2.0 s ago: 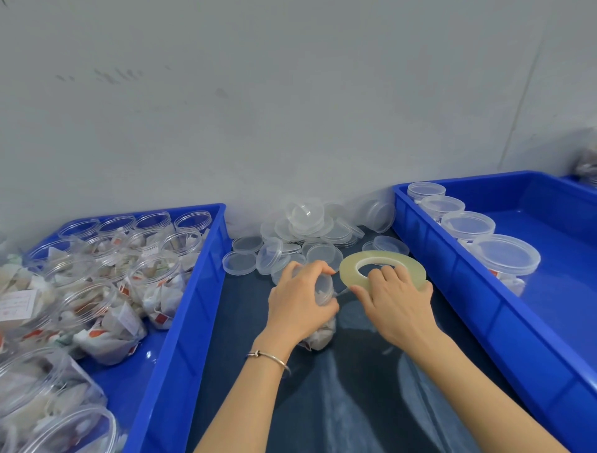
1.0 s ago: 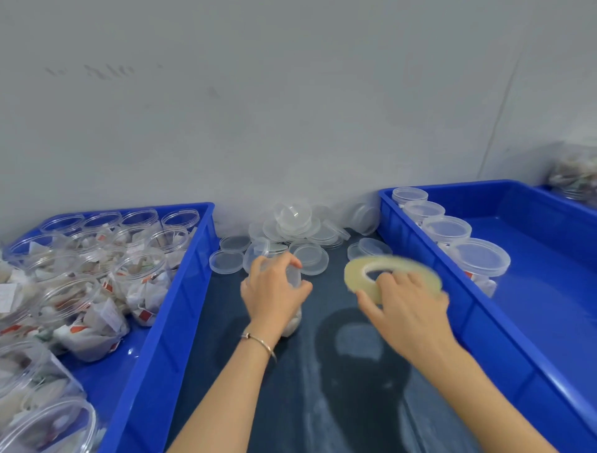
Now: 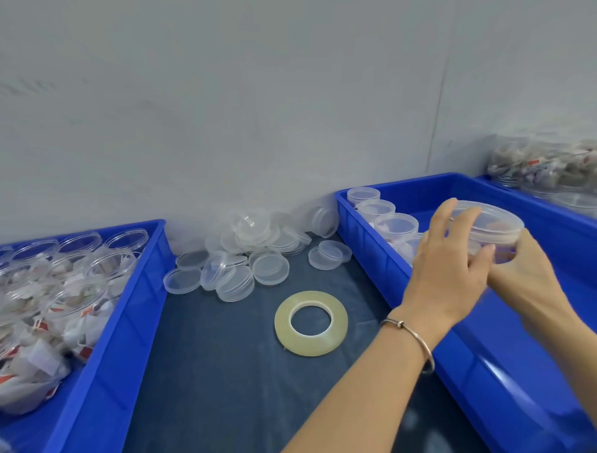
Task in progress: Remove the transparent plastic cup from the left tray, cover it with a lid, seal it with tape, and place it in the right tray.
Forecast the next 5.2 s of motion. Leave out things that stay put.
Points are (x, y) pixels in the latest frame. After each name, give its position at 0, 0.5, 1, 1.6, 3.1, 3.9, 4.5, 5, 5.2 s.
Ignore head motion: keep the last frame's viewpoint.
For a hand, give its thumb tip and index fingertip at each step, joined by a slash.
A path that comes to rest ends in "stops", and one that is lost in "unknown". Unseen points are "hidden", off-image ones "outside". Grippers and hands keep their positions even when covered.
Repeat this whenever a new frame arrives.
clear plastic cup of sachets: (482, 241) (483, 284) (455, 291) stops
clear plastic cup of sachets: (82, 318) (82, 318) (82, 318) hidden (223, 320) (229, 335) (260, 339) (265, 343) (267, 344)
round translucent plastic lid: (271, 268) (271, 268) (271, 268) (271, 268) (271, 268) (273, 278) (272, 296) (256, 317) (260, 318)
right hand: (457, 253)/(474, 227) (477, 294)/(469, 285) (470, 283)/(470, 247) (116, 322)/(112, 285) (207, 367)/(227, 326) (269, 299)/(278, 284) (278, 274)/(264, 281) (226, 342)/(232, 305) (235, 341)/(229, 309)

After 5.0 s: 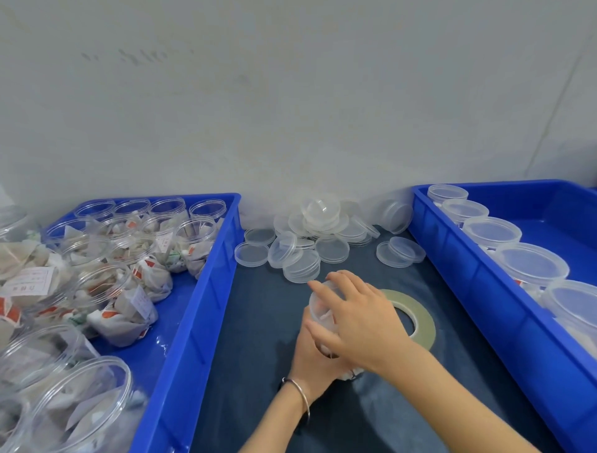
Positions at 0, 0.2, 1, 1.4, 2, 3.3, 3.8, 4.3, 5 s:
roll of clear yellowish tape: (395, 322) (395, 322) (395, 322) (395, 322) (395, 322) (449, 329) (430, 383) (433, 385) (434, 374)
clear plastic cup of sachets: (337, 331) (341, 332) (343, 345) (350, 342) (351, 343) (348, 299) (355, 307) stops
round translucent plastic lid: (337, 304) (344, 305) (345, 322) (352, 312) (353, 314) (349, 280) (354, 283) stops
left hand: (358, 354)/(337, 312) (363, 351)/(338, 308) (358, 369)/(357, 316) (363, 353)/(352, 309) (370, 366)/(354, 303) (376, 322)/(319, 279) (399, 358)/(394, 330) (381, 360)/(386, 364) (400, 363)/(396, 381)
right hand: (307, 322)/(312, 287) (321, 323)/(310, 291) (349, 347)/(304, 329) (313, 338)/(340, 305) (321, 346)/(301, 297) (437, 317)/(444, 342) (414, 380)/(429, 401) (416, 415)/(430, 412) (423, 402)/(435, 398)

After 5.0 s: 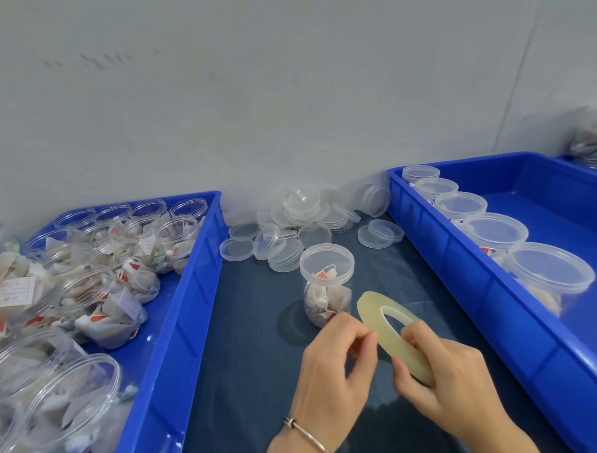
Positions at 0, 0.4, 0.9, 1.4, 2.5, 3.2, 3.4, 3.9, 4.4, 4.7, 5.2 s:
roll of clear yellowish tape: (401, 336) (401, 345) (401, 346) (418, 262) (404, 256) (394, 258) (394, 259) (397, 254) (398, 242) (375, 247) (393, 246)
left hand: (369, 328)/(367, 345) (370, 340)/(347, 360) (359, 345)/(358, 351) (309, 294)/(307, 299) (307, 291)/(307, 295) (306, 281)/(309, 262) (297, 269)/(309, 264) (353, 292)/(320, 277) (350, 302)/(317, 278) (330, 304)/(318, 277) (359, 289)/(326, 277)
right hand: (393, 362)/(406, 359) (387, 370)/(406, 371) (378, 366)/(393, 353) (376, 282)/(363, 250) (367, 273)/(354, 245) (360, 275)/(352, 251) (360, 277)/(353, 254) (377, 273)/(388, 260) (377, 259)/(388, 256) (360, 262)/(381, 263) (381, 266)/(402, 265)

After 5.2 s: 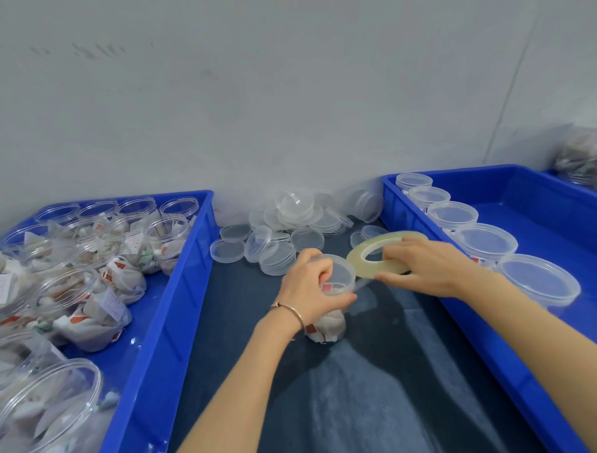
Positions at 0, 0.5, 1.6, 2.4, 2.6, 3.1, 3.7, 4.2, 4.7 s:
roll of clear yellowish tape: (388, 254) (396, 250) (388, 248) (359, 257) (361, 259) (373, 261) (372, 256) (375, 258) (386, 265)
left hand: (352, 295)/(320, 283) (340, 315)/(334, 266) (345, 305)/(321, 249) (322, 319)/(315, 259) (322, 311)/(312, 252) (346, 291)/(333, 254) (351, 274)/(340, 264) (354, 275)/(343, 266) (349, 272)/(344, 261)
right hand: (375, 273)/(396, 273) (390, 266)/(407, 263) (384, 267)/(399, 262) (351, 267)/(363, 269) (355, 269)/(361, 271) (359, 280)/(369, 271) (352, 277)/(364, 268) (355, 275)/(367, 268) (356, 271)/(371, 268)

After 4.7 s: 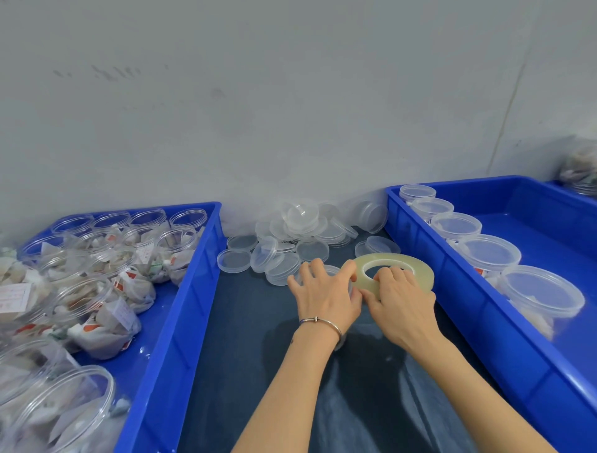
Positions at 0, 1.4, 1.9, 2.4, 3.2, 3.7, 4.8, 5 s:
roll of clear yellowish tape: (391, 276) (375, 303) stops
clear plastic cup of sachets: (326, 306) (319, 276) (572, 192) (547, 259) (523, 250) stops
clear plastic cup of sachets: (95, 317) (95, 317) (95, 317) (95, 317) (95, 317) (88, 318) (147, 257) (236, 266)
round translucent plastic lid: (326, 285) (316, 265) (575, 183) (551, 246) (531, 247) stops
left hand: (353, 283)/(349, 272) (345, 288)/(340, 249) unknown
right hand: (360, 282)/(375, 278) (337, 322)/(353, 259) (535, 231)/(581, 201) (533, 242)/(536, 269) (317, 250)/(306, 227) (128, 330)/(132, 296) (131, 315)/(192, 243) (219, 318)/(236, 254)

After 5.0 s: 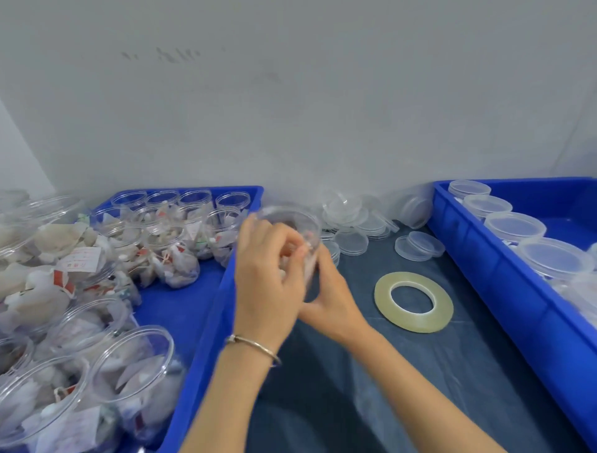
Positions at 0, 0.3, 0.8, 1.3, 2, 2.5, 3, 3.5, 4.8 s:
clear plastic cup of sachets: (285, 248) (351, 296) (358, 298) (359, 299) (358, 300) (357, 300) (357, 301) (354, 300) (361, 307)
round translucent plastic lid: (425, 244) (425, 244) (425, 244) (424, 241) (420, 254) (422, 255) (367, 264) (357, 273) (364, 280)
left hand: (302, 244)/(300, 251) (377, 310)/(331, 258) (385, 318)/(349, 270) (384, 318)/(349, 272) (384, 318)/(350, 272) (386, 319)/(350, 271) (388, 308)/(351, 267) (384, 305)/(358, 284) (378, 308)/(371, 281)
right hand: (271, 296)/(290, 236) (342, 338)/(355, 286) (408, 273)/(412, 249) (413, 262)/(426, 229) (406, 263)/(426, 247) (410, 260)/(435, 247) (362, 275)/(350, 239) (332, 281)/(332, 249) (338, 296)/(356, 286)

